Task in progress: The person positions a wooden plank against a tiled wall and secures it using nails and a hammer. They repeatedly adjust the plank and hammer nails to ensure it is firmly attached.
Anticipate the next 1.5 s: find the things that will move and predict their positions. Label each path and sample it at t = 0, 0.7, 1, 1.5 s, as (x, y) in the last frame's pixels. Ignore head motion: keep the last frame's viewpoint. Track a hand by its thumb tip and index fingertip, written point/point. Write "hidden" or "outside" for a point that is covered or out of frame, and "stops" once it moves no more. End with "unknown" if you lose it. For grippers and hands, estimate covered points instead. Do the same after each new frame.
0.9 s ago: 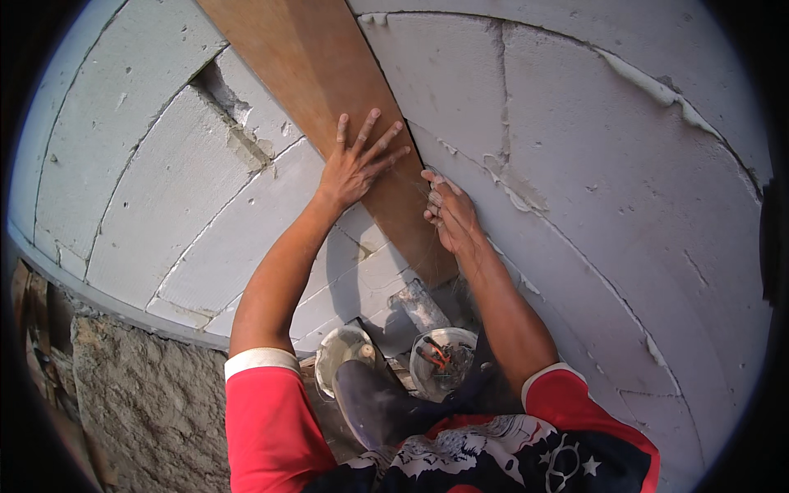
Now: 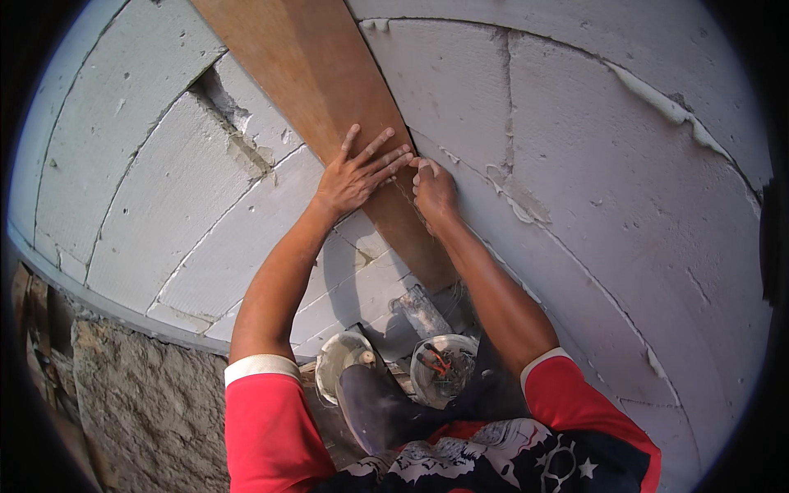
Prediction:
thin metal tie wire: (408, 200) (413, 183) (420, 183) (424, 256)
left hand: (385, 180)/(413, 155) (392, 177)/(415, 153) (398, 176)/(426, 152) (407, 182)/(428, 157)
right hand: (421, 162)/(411, 166) (426, 183)/(424, 179) (427, 192)/(433, 190) (428, 180)/(418, 183)

